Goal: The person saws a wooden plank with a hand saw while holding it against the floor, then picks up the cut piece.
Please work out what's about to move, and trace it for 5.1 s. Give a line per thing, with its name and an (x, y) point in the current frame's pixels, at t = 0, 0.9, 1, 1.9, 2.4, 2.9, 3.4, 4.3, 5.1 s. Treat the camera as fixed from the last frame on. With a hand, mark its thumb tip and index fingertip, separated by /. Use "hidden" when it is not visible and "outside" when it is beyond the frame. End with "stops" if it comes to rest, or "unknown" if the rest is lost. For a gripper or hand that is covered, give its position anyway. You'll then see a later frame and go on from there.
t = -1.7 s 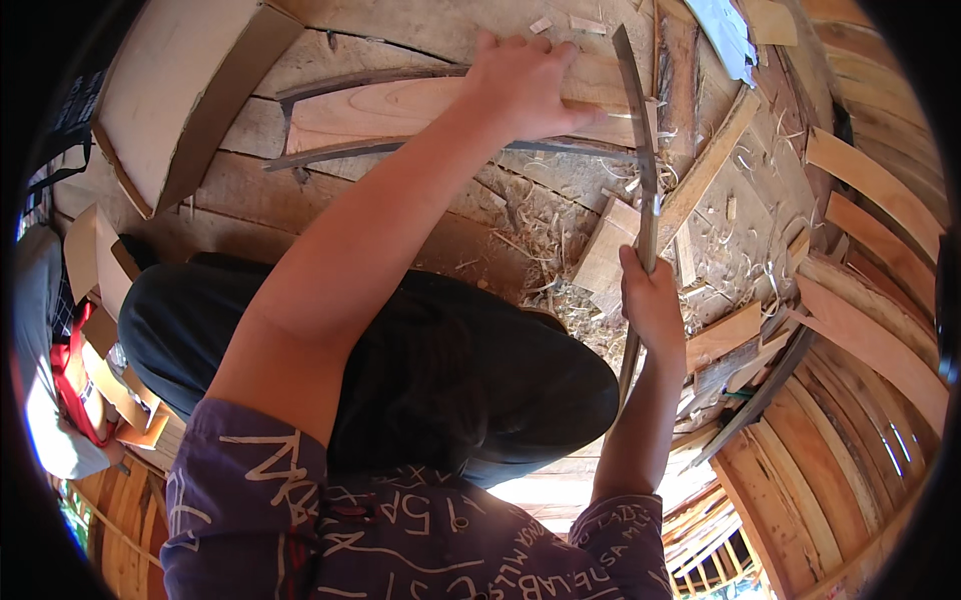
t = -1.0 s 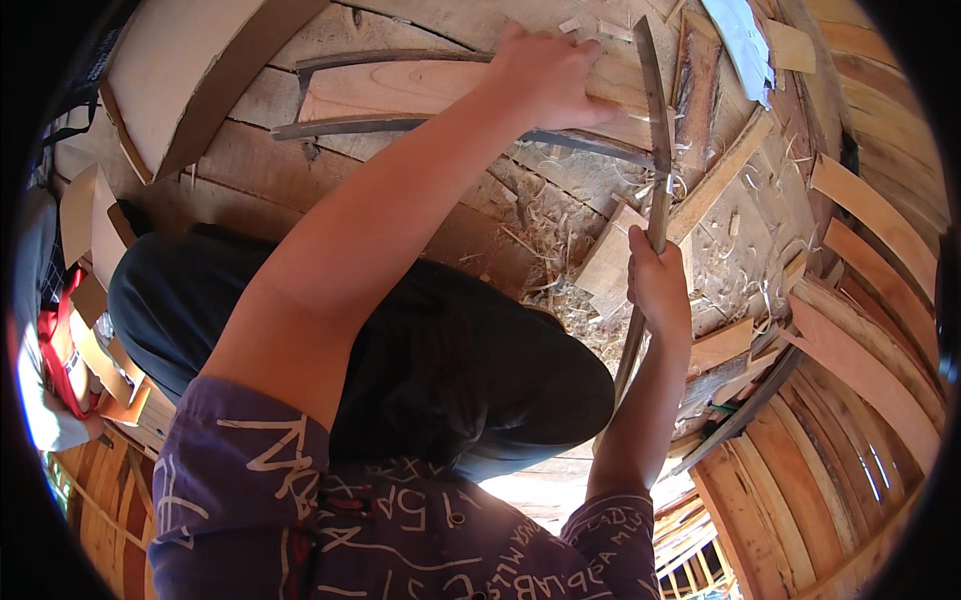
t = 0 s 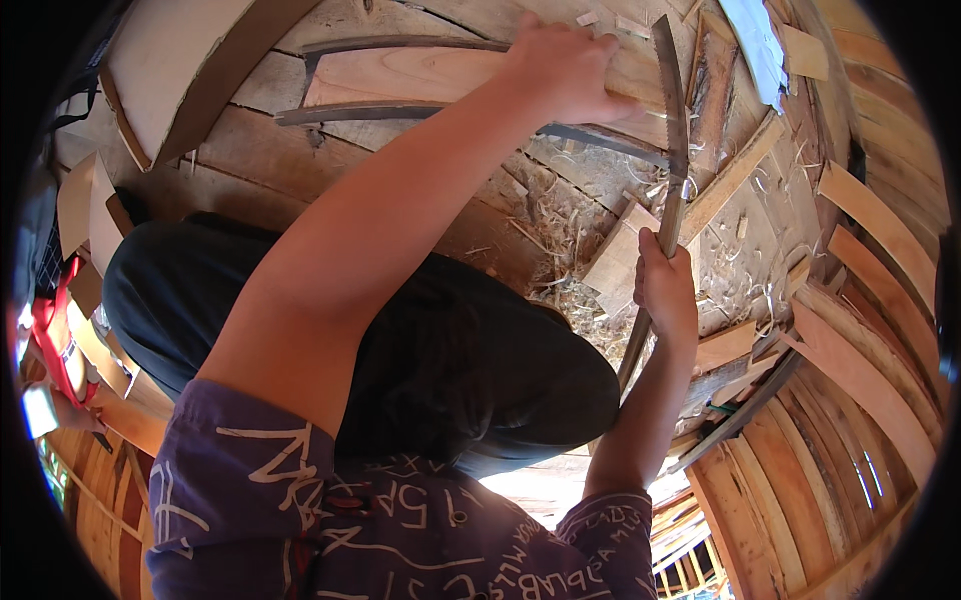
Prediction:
long-handled hand saw: (676, 187) (676, 200) (679, 194) (677, 207) (672, 223) (675, 183) (671, 265) (673, 194) (670, 185)
right hand: (641, 238)/(644, 271) (640, 248)/(641, 281) (644, 244)/(642, 277) (640, 251)/(644, 281) (635, 257)/(640, 287) (638, 228)/(641, 259) (632, 301)/(632, 330) (639, 238)/(641, 269) (637, 231)/(644, 260)

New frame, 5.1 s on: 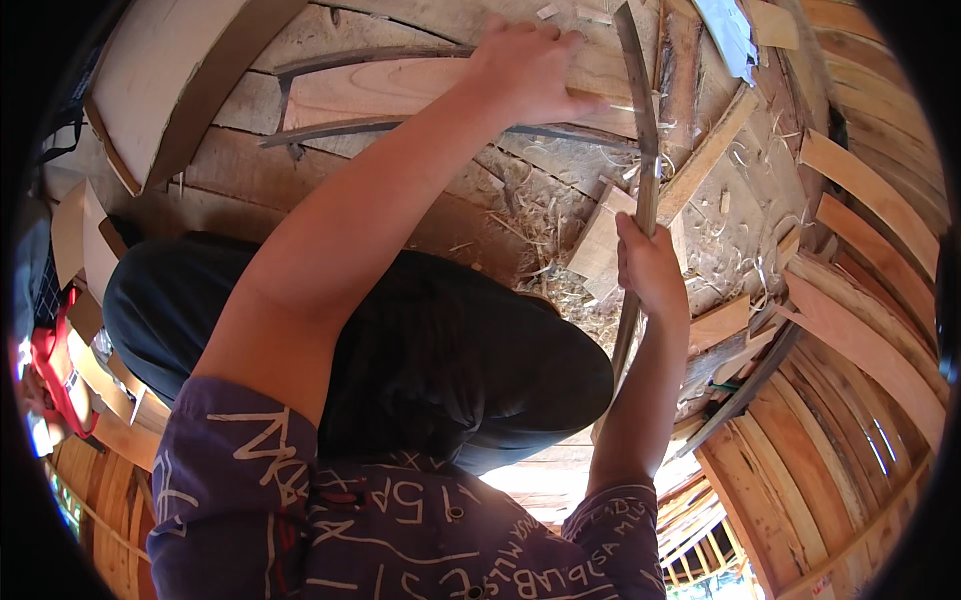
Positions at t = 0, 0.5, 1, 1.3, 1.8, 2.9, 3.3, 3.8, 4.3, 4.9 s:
long-handled hand saw: (649, 168) (661, 259) (660, 217) (663, 240) (658, 232) (653, 157) (658, 237) (666, 206) (657, 147) (669, 200)
left hand: (597, 106)/(572, 42) (601, 92)/(574, 32) (598, 93)/(569, 38) (597, 91)/(570, 35) (597, 94)/(567, 40) (600, 105)/(572, 45) (605, 92)/(571, 36) (596, 83)/(560, 36) (601, 95)/(575, 38) (604, 93)/(577, 35)
right hand: (619, 217)/(629, 244) (626, 296)/(634, 323) (626, 259)/(634, 287) (626, 279)/(633, 308) (625, 274)/(630, 300) (622, 205)/(626, 236) (624, 278)/(626, 310) (634, 256)/(641, 285) (626, 203)/(635, 230) (639, 251)/(650, 279)

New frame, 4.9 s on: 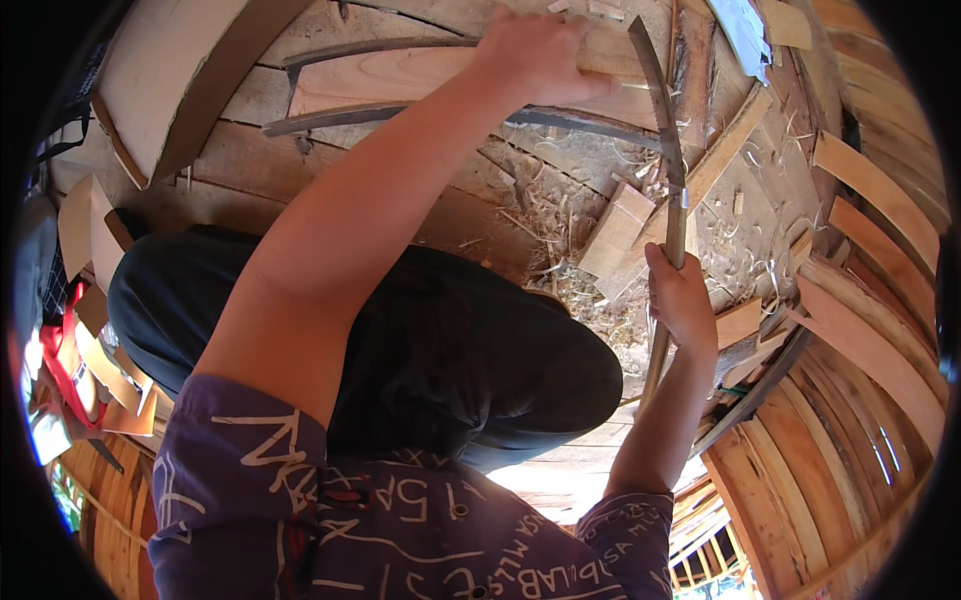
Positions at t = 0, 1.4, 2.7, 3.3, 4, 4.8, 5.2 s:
long-handled hand saw: (677, 195) (567, 369) (562, 341) (552, 358) stops
short light wooden plank piece: (601, 51) (415, 434) outside (466, 591) (472, 560) (459, 566) (431, 452)
left hand: (608, 85)/(580, 27) (437, 483)/(359, 394) outside (441, 587)/(438, 599) (433, 550)/(424, 576) (428, 564)/(408, 573) (420, 461)/(391, 450)
right hand: (647, 246)/(658, 275) (541, 405)/(546, 399) (529, 395)/(544, 394) (528, 396)/(543, 399) (527, 395)/(545, 399) (527, 393)/(545, 395) (537, 396)/(548, 393)

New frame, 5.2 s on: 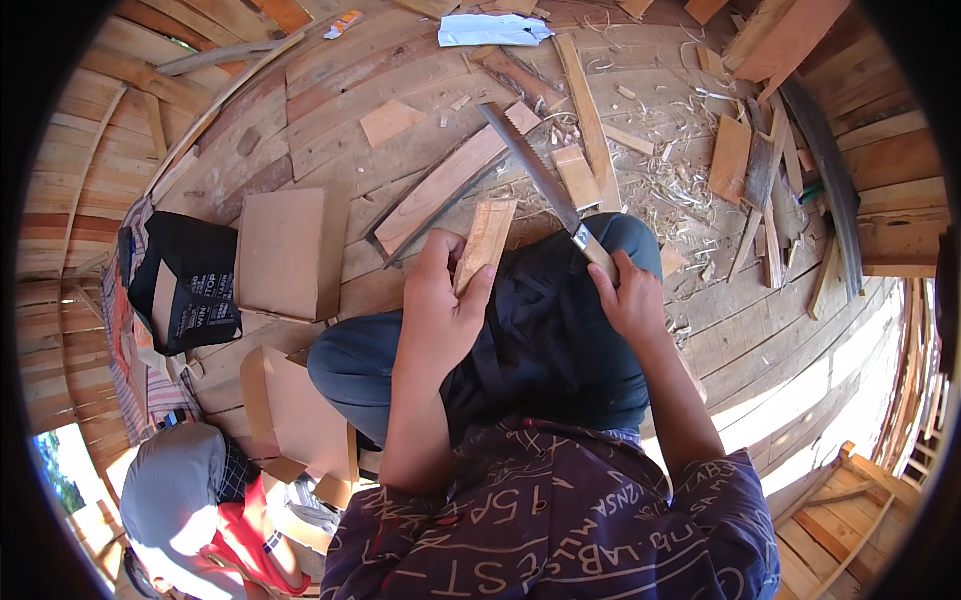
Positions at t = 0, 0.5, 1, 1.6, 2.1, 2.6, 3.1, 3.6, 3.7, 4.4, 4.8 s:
long-handled hand saw: (581, 235) (635, 193) (607, 179) (611, 191) (611, 189) (602, 182) (618, 186) (610, 181) (603, 176) (593, 163) (587, 158)
short light wooden plank piece: (482, 247) (485, 176) (497, 142) (492, 135) stops
left hand: (487, 264)/(462, 253) (488, 175)/(479, 160) (504, 157)/(478, 130) (512, 144)/(471, 132) (511, 143)/(470, 133) (509, 147)/(472, 132) (503, 146)/(468, 128) (504, 143)/(468, 128) stops
right hand: (593, 263)/(615, 270) (661, 217)/(639, 240) (620, 198)/(620, 190) (623, 209)/(622, 198) (622, 209)/(621, 198) (613, 200)/(615, 191) (625, 202)/(626, 194) (619, 199)/(620, 190) (612, 195)/(615, 187) (604, 183)/(607, 176) (598, 178)/(602, 172)

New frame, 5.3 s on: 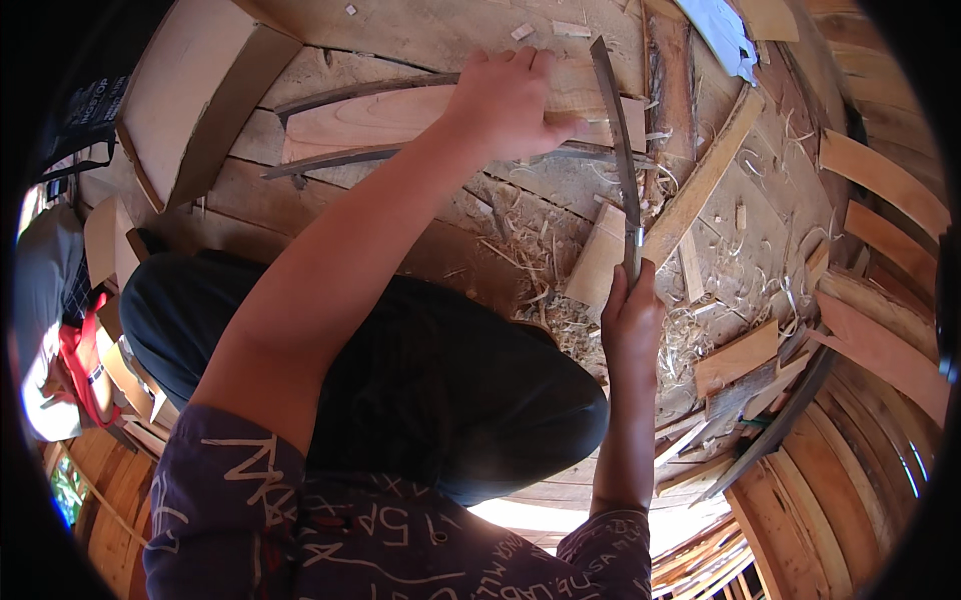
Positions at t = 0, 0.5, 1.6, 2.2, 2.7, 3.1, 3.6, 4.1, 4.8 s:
long-handled hand saw: (632, 235) (635, 252) (639, 238) (638, 224) (639, 249) (645, 295) (644, 285) (647, 279) (651, 268)
right hand: (620, 278)/(630, 273) (620, 282)/(630, 275) (621, 272)/(631, 266) (621, 262)/(630, 258) (621, 280)/(631, 276) (625, 318)/(633, 314) (623, 308)/(632, 302) (623, 304)/(635, 302) (631, 302)/(642, 298)

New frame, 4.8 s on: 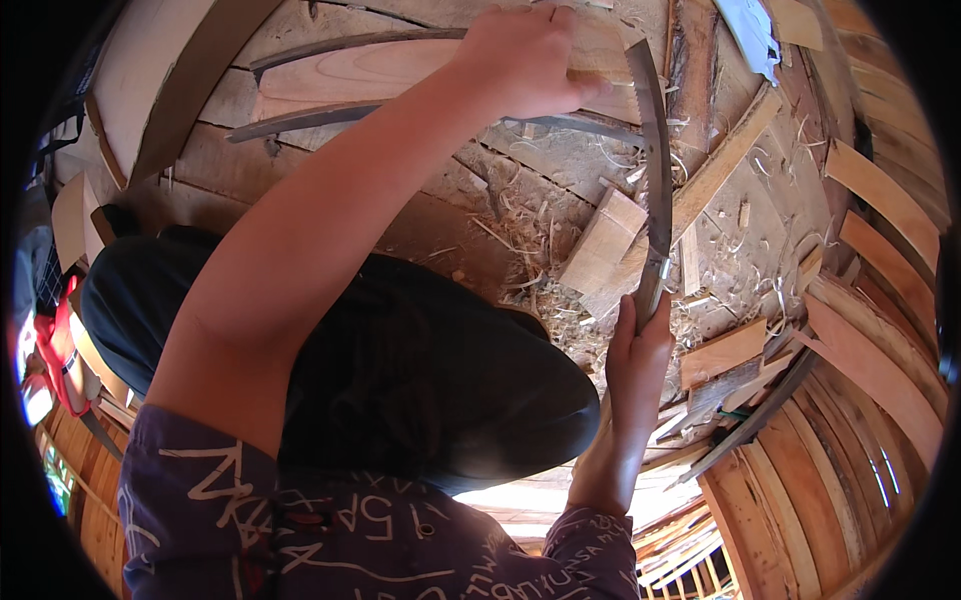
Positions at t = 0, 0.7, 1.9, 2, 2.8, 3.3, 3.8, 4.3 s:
long-handled hand saw: (656, 264) (658, 199) (654, 252) (653, 268) (654, 261) (654, 288) (657, 218) (659, 160)
right hand: (632, 297)/(643, 294) (638, 243)/(649, 239) (628, 286)/(639, 283) (627, 292)/(638, 290) (626, 291)/(636, 291) (630, 308)/(639, 307) (633, 255)/(644, 251) (637, 209)/(650, 206)

